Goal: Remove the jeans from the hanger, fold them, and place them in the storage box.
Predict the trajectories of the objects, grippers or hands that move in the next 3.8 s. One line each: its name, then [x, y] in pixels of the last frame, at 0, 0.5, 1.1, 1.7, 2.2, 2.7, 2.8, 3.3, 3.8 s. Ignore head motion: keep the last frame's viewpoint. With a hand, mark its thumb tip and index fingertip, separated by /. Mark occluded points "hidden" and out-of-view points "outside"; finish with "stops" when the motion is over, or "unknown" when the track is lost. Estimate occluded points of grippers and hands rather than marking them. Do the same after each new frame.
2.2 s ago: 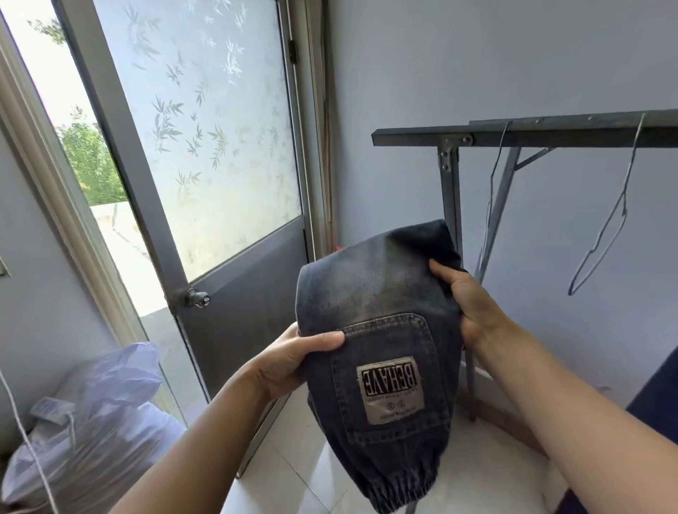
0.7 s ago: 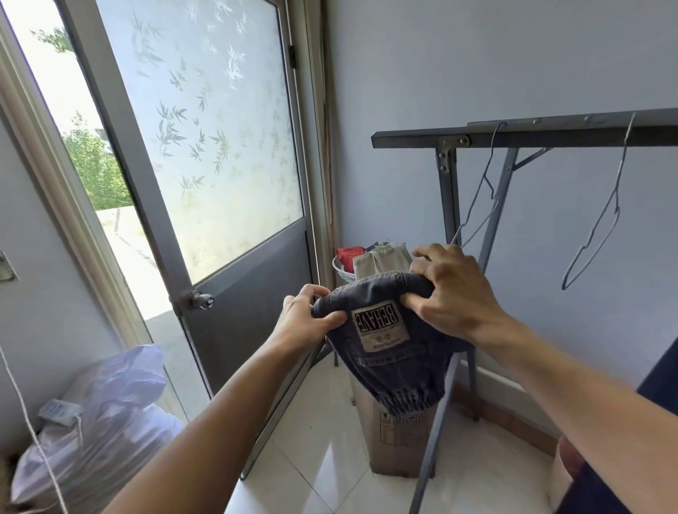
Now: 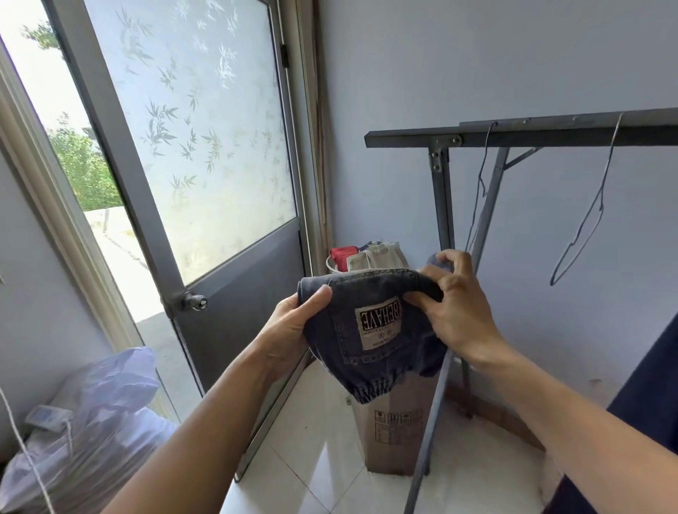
blue denim jeans: [371, 329] [372, 328] [363, 324] [349, 356] [362, 345] [356, 326] [358, 319] [377, 335] [350, 346]
left hand: [335, 288]/[340, 290] [314, 300]/[357, 349] [312, 276]/[321, 270] [301, 231]/[318, 246] [325, 310]/[329, 305] [322, 272]/[287, 247] [325, 272]/[301, 240] [326, 270]/[295, 261] [311, 304]/[342, 314]
right hand: [403, 293]/[405, 280] [397, 293]/[392, 285] [409, 328]/[403, 316] [390, 318]/[375, 320] [395, 273]/[383, 287] [388, 304]/[407, 273] [391, 303]/[413, 280] [377, 310]/[380, 301] [358, 323]/[373, 291]

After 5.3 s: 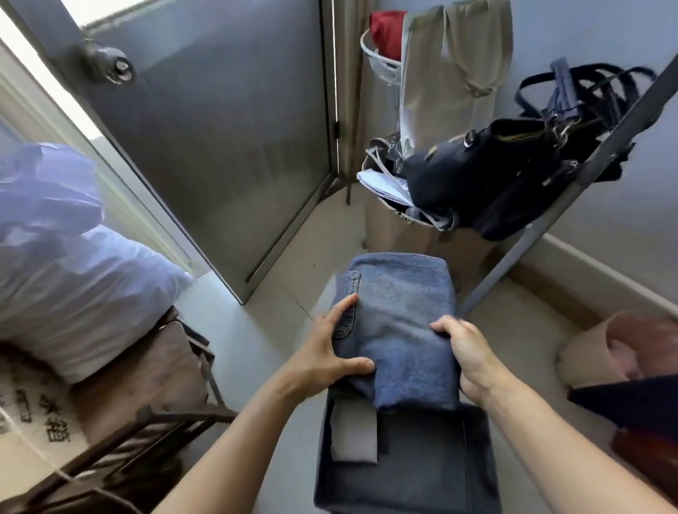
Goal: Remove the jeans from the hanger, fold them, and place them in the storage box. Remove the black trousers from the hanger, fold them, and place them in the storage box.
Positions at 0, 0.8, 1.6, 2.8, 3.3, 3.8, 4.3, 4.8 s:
blue denim jeans: [397, 329] [419, 458] [409, 442] outside hidden hidden hidden hidden
black trousers with white piping: [634, 403] [634, 403] [634, 403] [634, 403] [634, 403] outside hidden outside
left hand: [375, 365]/[358, 295] [387, 474]/[397, 436] [397, 442]/[390, 427] outside unknown
right hand: [428, 324]/[422, 318] [437, 461]/[432, 453] [430, 444]/[436, 434] outside unknown

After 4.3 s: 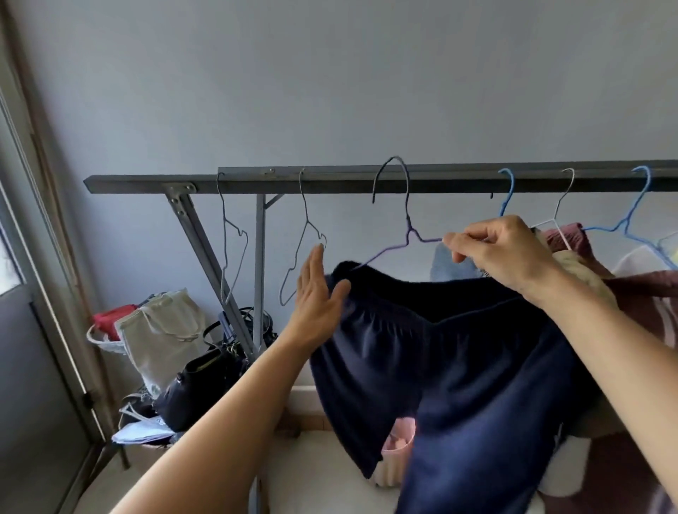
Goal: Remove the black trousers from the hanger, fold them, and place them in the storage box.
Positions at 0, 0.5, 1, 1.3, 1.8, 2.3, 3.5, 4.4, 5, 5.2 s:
black trousers with white piping: [450, 371] [416, 408] [299, 422] [300, 422] [278, 429] [241, 431] [246, 453] [228, 443] [247, 436] [244, 431]
purple wire hanger: [411, 244] [378, 277] [353, 294] [390, 268] [419, 215] [344, 311] stops
left hand: [346, 282]/[325, 248] [349, 286]/[350, 302] [319, 295]/[315, 319] [283, 298]/[277, 324] [262, 319]/[259, 335] [212, 302]/[208, 322] [149, 337]/[151, 352] [220, 305]/[185, 310] [166, 344]/[170, 341] [123, 392]/[166, 381]
right hand: [443, 234]/[455, 261] [413, 265]/[434, 293] [387, 310]/[392, 307] [422, 251]/[415, 266] [456, 211]/[454, 207] [316, 297]/[313, 277] [230, 313]/[248, 334] [219, 327]/[218, 304] [210, 326]/[190, 337] [201, 321]/[178, 342]

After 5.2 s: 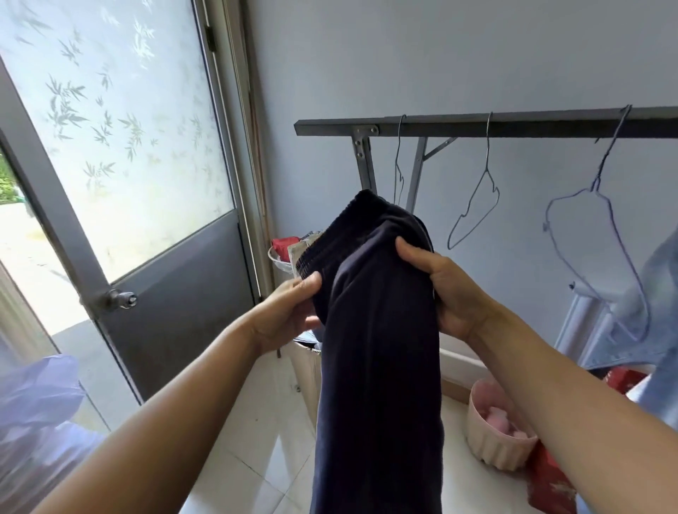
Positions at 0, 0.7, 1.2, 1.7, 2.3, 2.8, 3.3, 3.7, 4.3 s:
black trousers with white piping: [379, 355] [314, 348] [288, 381] [299, 428] [315, 399] [317, 402] [306, 402] [327, 397] [326, 395]
left hand: [332, 280]/[348, 287] [264, 297]/[268, 307] [226, 298]/[237, 291] [242, 375]/[254, 362] [216, 346]/[228, 347] [253, 318]/[254, 305] [233, 291]/[251, 291] [260, 318]/[268, 300] [263, 282]/[230, 262]
right hand: [391, 240]/[368, 255] [358, 208]/[340, 224] [341, 286]/[336, 295] [342, 345]/[333, 341] [349, 302]/[338, 298] [364, 297]/[352, 286] [371, 296]/[353, 289] [356, 300]/[347, 293] [358, 287]/[367, 283]

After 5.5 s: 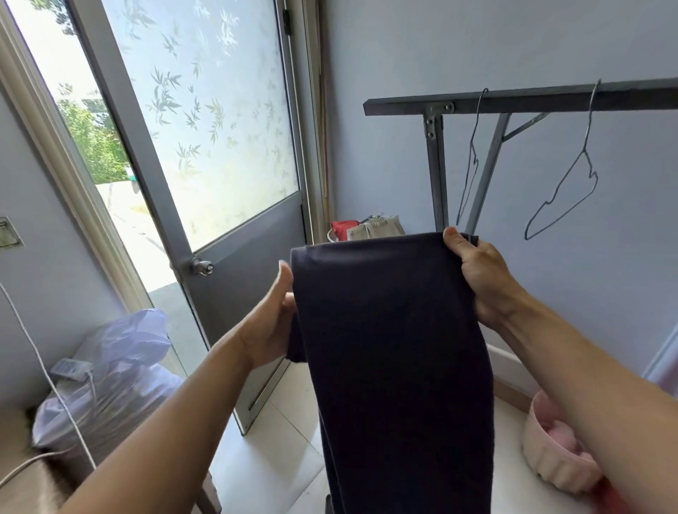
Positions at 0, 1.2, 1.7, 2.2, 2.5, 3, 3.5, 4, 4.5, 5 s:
black trousers with white piping: [394, 366] [389, 384] [386, 364] [402, 371] [400, 365] [389, 374] [392, 355] [389, 349] [394, 362] [384, 362]
left hand: [298, 262]/[339, 303] [341, 280]/[342, 279] [337, 310]/[329, 307] [267, 276]/[329, 290] [351, 315]/[353, 307] [333, 278]/[338, 286] [337, 272]/[314, 245] [340, 300]/[348, 284] [362, 288]/[364, 292] [380, 288]/[381, 281]
right hand: [442, 225]/[428, 245] [429, 300]/[425, 278] [439, 301]/[443, 303] [451, 252]/[434, 270] [465, 256]/[441, 271] [439, 289]/[433, 292] [435, 291]/[474, 237] [436, 310]/[422, 276] [447, 295]/[449, 289] [400, 330]/[394, 317]

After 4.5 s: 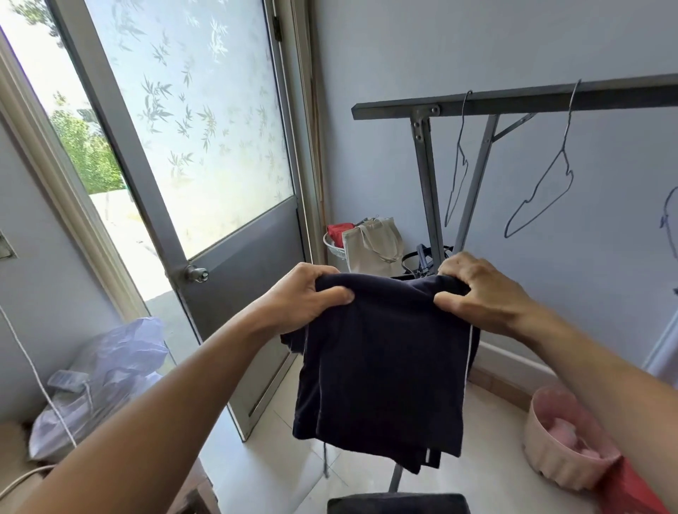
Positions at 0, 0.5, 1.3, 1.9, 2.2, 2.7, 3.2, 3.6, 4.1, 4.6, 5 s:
black trousers with white piping: [383, 366] [374, 365] [370, 312] [369, 341] [381, 378] [367, 367] [366, 379] [377, 370] [366, 382] [339, 380] [375, 349]
left hand: [351, 292]/[353, 296] [368, 292]/[370, 284] [353, 280]/[359, 270] [390, 269]/[384, 292] [371, 310]/[372, 309] [358, 305]/[368, 299] [365, 318]/[378, 296] [322, 325]/[327, 327] [345, 326]/[357, 299] [368, 289]/[376, 282] [315, 267]/[322, 286]
right hand: [435, 297]/[437, 291] [390, 333]/[384, 320] [384, 295]/[406, 265] [372, 334]/[374, 319] [354, 367]/[361, 329] [374, 322]/[373, 314] [383, 333]/[375, 301] [415, 338]/[403, 307] [396, 303]/[393, 283] [359, 353]/[357, 238] [389, 313]/[397, 306]

